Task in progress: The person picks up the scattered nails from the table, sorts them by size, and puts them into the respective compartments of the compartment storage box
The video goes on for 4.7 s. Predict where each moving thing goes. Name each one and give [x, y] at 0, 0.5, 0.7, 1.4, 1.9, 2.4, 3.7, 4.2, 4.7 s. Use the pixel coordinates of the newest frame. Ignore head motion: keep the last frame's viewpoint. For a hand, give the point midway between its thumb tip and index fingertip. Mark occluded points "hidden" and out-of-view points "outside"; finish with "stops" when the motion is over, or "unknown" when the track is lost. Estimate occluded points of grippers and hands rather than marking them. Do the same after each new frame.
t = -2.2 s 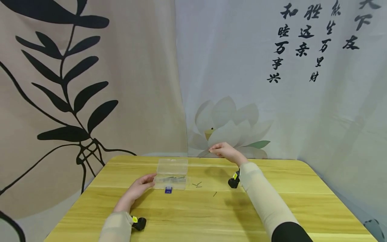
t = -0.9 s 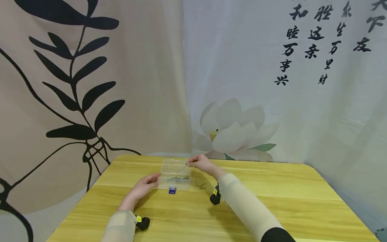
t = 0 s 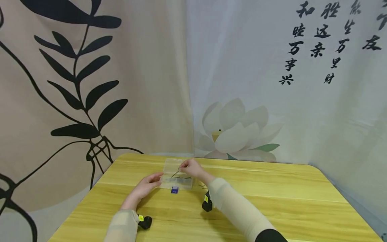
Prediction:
right hand: [176, 170] [174, 172] [173, 173] [178, 171] [194, 170] [207, 180] [219, 194] stops

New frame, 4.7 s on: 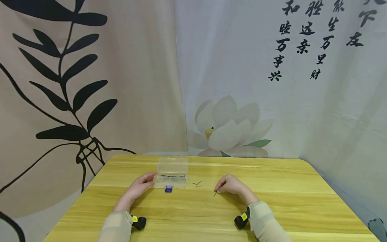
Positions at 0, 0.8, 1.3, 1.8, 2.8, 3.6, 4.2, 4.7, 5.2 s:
short dark nail: [215, 194] [217, 180] [220, 170] [220, 170] [203, 169] [186, 174] [182, 178] [180, 180] hidden
right hand: [213, 191] [215, 178] [218, 169] [218, 169] [201, 167] [184, 172] [180, 178] [179, 179] [185, 173]

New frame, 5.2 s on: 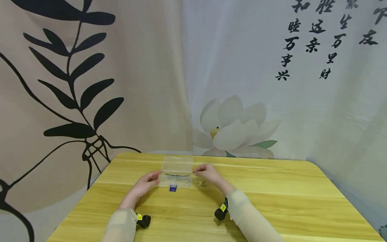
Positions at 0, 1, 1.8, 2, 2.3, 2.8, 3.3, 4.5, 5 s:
short dark nail: [203, 182] [203, 182] [205, 184] [205, 184] [205, 183] [207, 175] [212, 167] [204, 166] [195, 170]
right hand: [190, 172] [201, 181] [202, 183] [202, 184] [202, 183] [204, 175] [209, 167] [201, 167] [192, 169]

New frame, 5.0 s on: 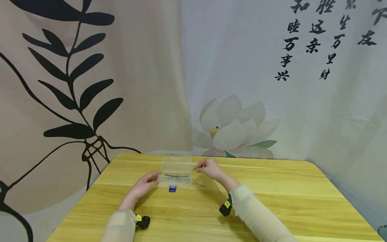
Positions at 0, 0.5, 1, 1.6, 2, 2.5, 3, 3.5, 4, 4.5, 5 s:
short dark nail: [195, 170] [187, 174] [183, 176] [182, 178] [181, 178] hidden hidden hidden hidden hidden hidden
right hand: [191, 169] [184, 173] [180, 176] [179, 178] [178, 179] [188, 174] [199, 180] [200, 183] [201, 186] stops

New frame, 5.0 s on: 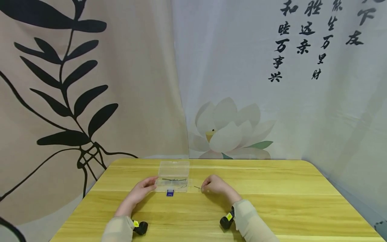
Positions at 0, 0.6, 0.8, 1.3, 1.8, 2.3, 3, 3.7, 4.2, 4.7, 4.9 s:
short dark nail: [201, 190] [204, 176] [206, 172] [205, 170] [204, 170] [194, 172] [183, 177] [179, 181] [178, 182] hidden hidden
right hand: [199, 189] [203, 176] [204, 172] [203, 170] [202, 170] [192, 173] [180, 177] [176, 182] [175, 184] [179, 179] [185, 179]

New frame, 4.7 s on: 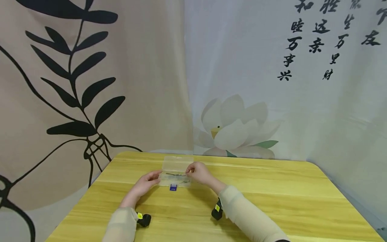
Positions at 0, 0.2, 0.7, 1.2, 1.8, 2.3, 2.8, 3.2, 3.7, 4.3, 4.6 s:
short dark nail: [200, 183] [200, 183] [200, 183] [200, 183] [200, 183] [200, 184] [201, 184] [209, 176] [213, 168] [213, 166] [214, 164]
right hand: [183, 175] [189, 175] [197, 178] [198, 181] [198, 184] [198, 184] [200, 184] [205, 175] [209, 168] [209, 166] [211, 165]

